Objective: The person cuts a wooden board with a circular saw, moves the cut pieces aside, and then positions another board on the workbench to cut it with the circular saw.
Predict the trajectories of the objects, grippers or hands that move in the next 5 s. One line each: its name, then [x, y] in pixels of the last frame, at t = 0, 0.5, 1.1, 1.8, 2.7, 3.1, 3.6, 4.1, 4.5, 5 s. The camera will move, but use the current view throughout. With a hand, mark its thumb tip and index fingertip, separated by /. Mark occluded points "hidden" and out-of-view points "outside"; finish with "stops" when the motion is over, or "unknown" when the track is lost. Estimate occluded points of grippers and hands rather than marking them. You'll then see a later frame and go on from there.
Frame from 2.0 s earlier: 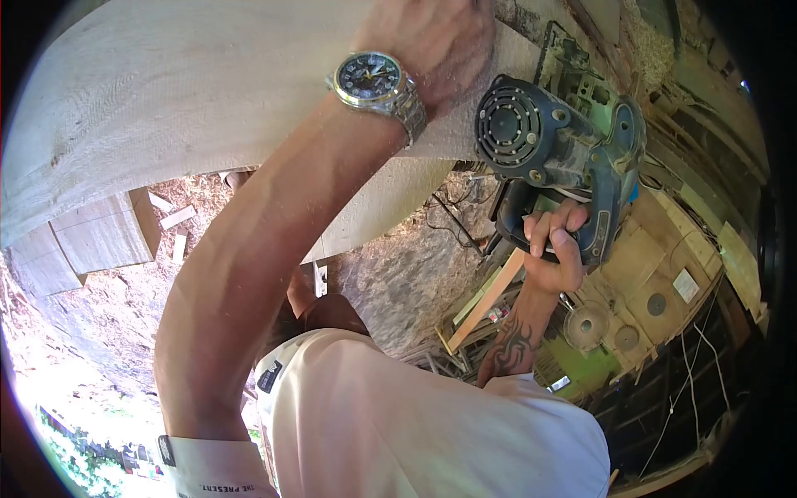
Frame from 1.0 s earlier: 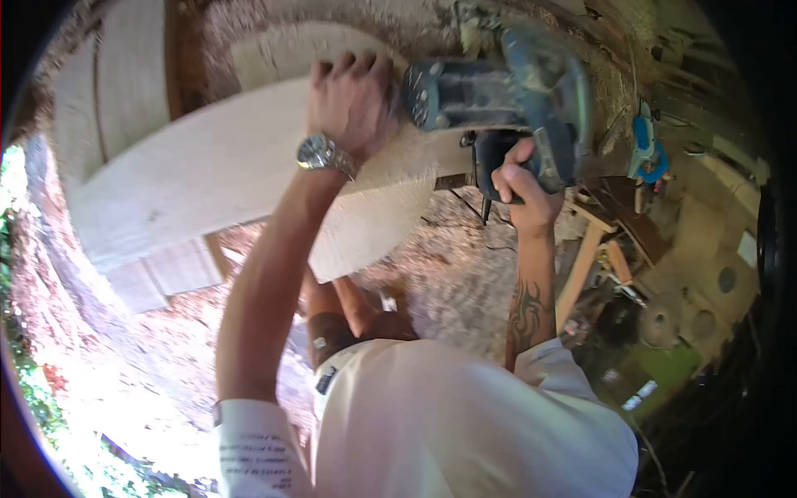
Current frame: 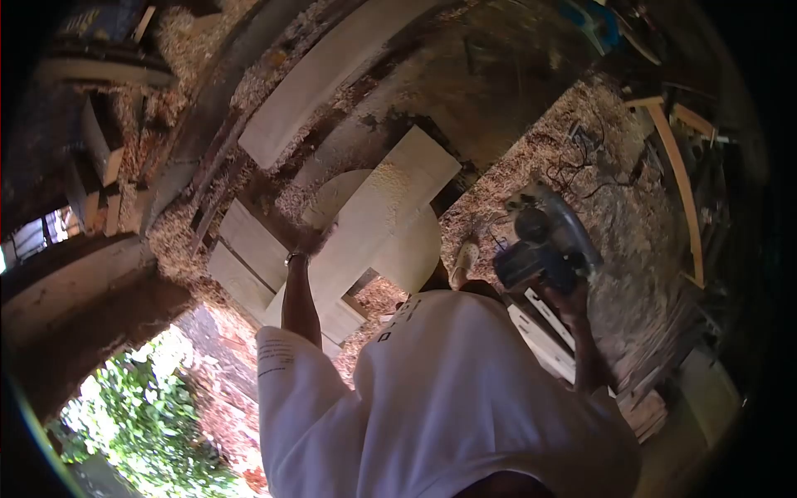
dark blue circular saw: [548, 243] [602, 267] [603, 260] [576, 241] [470, 244] [457, 251] [452, 251] [449, 248] stops
long pale wooden board: [361, 227] [329, 226] [251, 263] [350, 228] [343, 244] [350, 268] [347, 278] stops
left hand: [332, 233]/[324, 229] [333, 276]/[298, 282] [238, 326]/[241, 307] [354, 266]/[374, 273] [372, 192]/[356, 183] [407, 206]/[370, 191] [399, 200]/[371, 192] [388, 198]/[369, 191] [393, 201]/[367, 191] [395, 200]/[369, 188]
right hand: [546, 289]/[555, 274] [603, 298]/[616, 277] [614, 278]/[614, 271] [587, 267]/[587, 258] [485, 286]/[489, 268] [473, 286]/[473, 272] [471, 278]/[472, 272] stops

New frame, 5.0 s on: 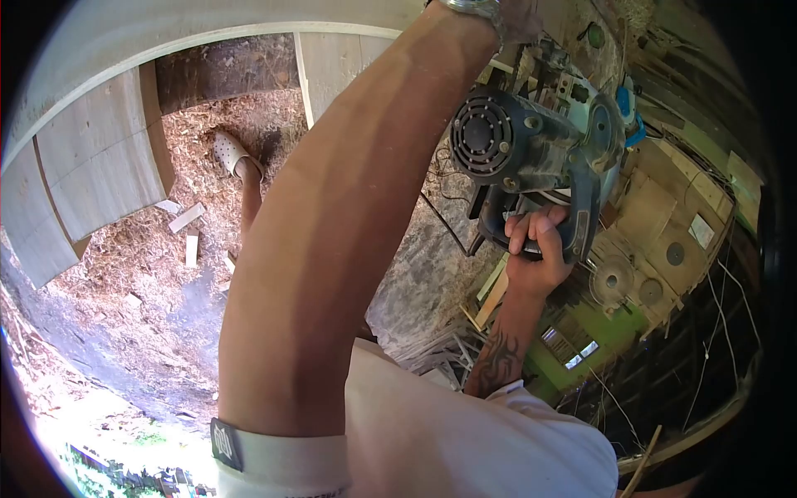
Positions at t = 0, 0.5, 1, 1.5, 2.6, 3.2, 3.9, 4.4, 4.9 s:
dark blue circular saw: [545, 147] [551, 143] [556, 136] [562, 131] [568, 130] [574, 119] [582, 101] stops
left hand: [536, 8]/outside [538, 11]/outside [535, 1]/outside outside outside outside outside outside outside
right hand: [544, 221]/[556, 213] [550, 218]/[562, 210] [556, 212]/[568, 204] [565, 209]/[575, 200] [573, 213]/[584, 200] [582, 203]/[591, 189] [592, 185]/[601, 173] [588, 187]/[600, 175] [590, 194]/[600, 181]

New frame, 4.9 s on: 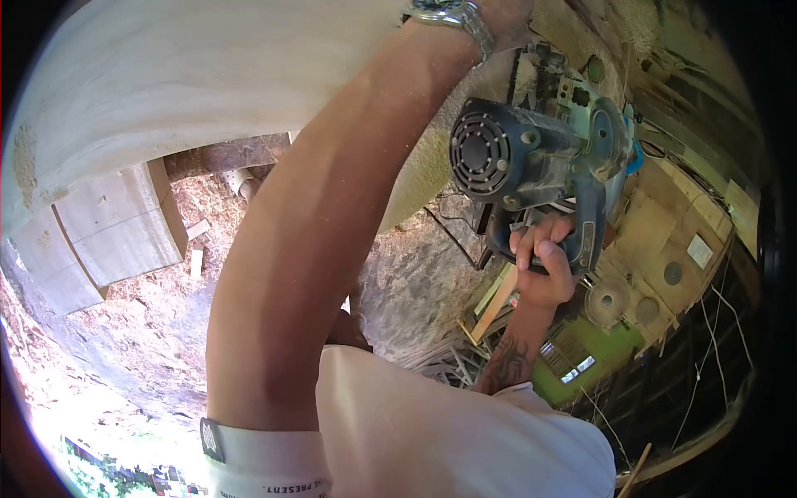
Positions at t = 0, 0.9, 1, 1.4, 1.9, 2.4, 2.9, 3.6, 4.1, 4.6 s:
dark blue circular saw: [545, 157] [554, 131] [554, 129] [557, 117] [557, 112] [545, 165] [550, 140] [561, 108] [565, 97] [601, 62]
long pale wooden board: [237, 68] [237, 68] [237, 68] [237, 68] [237, 68] [237, 68] [237, 68] [237, 68] [237, 68] [188, 71]
left hand: outside outside outside outside [506, 4]/[500, 2] [502, 5]/outside outside outside [544, 1]/outside outside
right hand: [544, 246]/[557, 234] [554, 224]/[567, 209] [555, 222]/[568, 207] [559, 213]/[572, 195] [563, 205]/[575, 189] [537, 263]/[553, 246] [552, 235]/[566, 215] [563, 206]/[578, 185] [570, 192]/[582, 171] [580, 140]/[586, 128]

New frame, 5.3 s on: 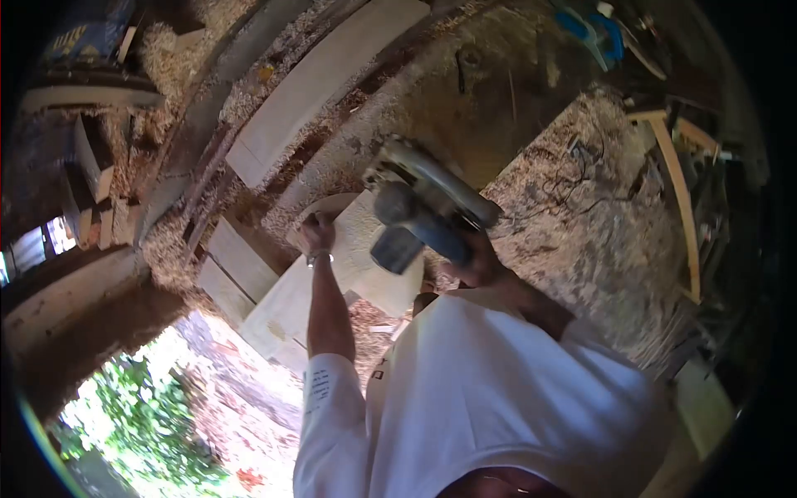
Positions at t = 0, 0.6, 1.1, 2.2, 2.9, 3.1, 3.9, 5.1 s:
dark blue circular saw: [426, 212] [620, 156] [569, 49] hidden hidden hidden hidden hidden
long pale wooden board: [321, 276] [335, 264] [335, 264] [335, 264] [335, 264] [336, 250] [362, 257] [199, 230]
small wooden offcuts: hidden [436, 141] [411, 162] [384, 383] [298, 428] [278, 403] hidden hidden
left hand: [323, 212]/[321, 217] [460, 150]/[419, 133] [447, 155]/[402, 143] [377, 380]/[379, 375] [294, 427]/[297, 424] [285, 398]/[287, 398] [303, 361]/[309, 367] [197, 291]/[192, 286]
right hand: [442, 269]/[441, 251] [623, 182]/[628, 168] [571, 73]/[559, 53] [454, 100]/[447, 88] [423, 218]/[429, 207] [424, 194]/[438, 179] [380, 144]/[391, 125] [259, 194]/[265, 190]

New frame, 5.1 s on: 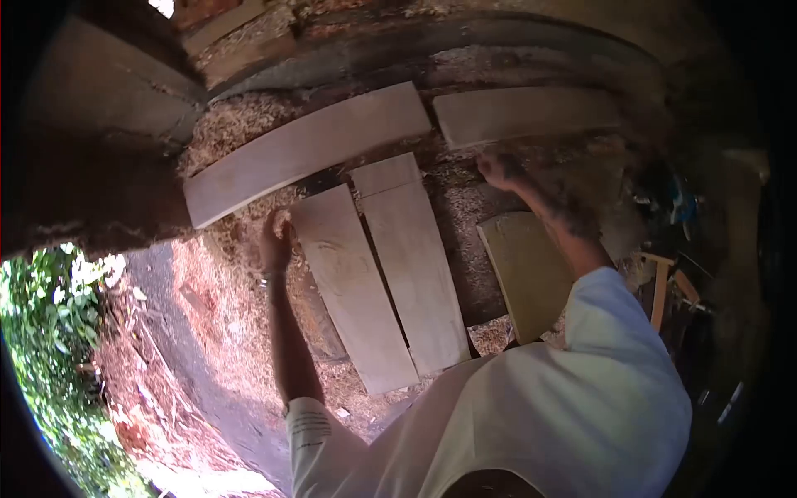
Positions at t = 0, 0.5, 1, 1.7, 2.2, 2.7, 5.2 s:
long pale wooden board: [529, 115] [529, 115] [533, 111] [573, 161] [512, 273] [529, 272] [496, 301]
left hand: [285, 222]/[273, 209] [361, 184]/[347, 165] [452, 126]/[445, 115] [486, 222]/[472, 229] [340, 336]/[344, 340] [420, 313]/[404, 303] unknown
right hand: [483, 166]/[484, 166] [594, 213]/[594, 211] [600, 196]/[594, 202] [618, 151]/[609, 148] [550, 282]/[536, 278] [601, 278]/[600, 278] unknown

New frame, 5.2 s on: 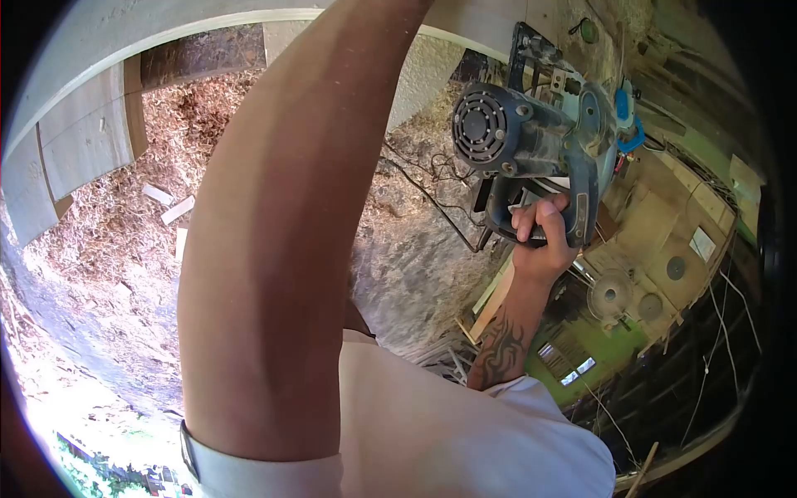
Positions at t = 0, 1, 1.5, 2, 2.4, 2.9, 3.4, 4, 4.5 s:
dark blue circular saw: hidden hidden hidden [548, 123] [551, 115] [554, 110] [557, 100] [563, 91] [563, 81]

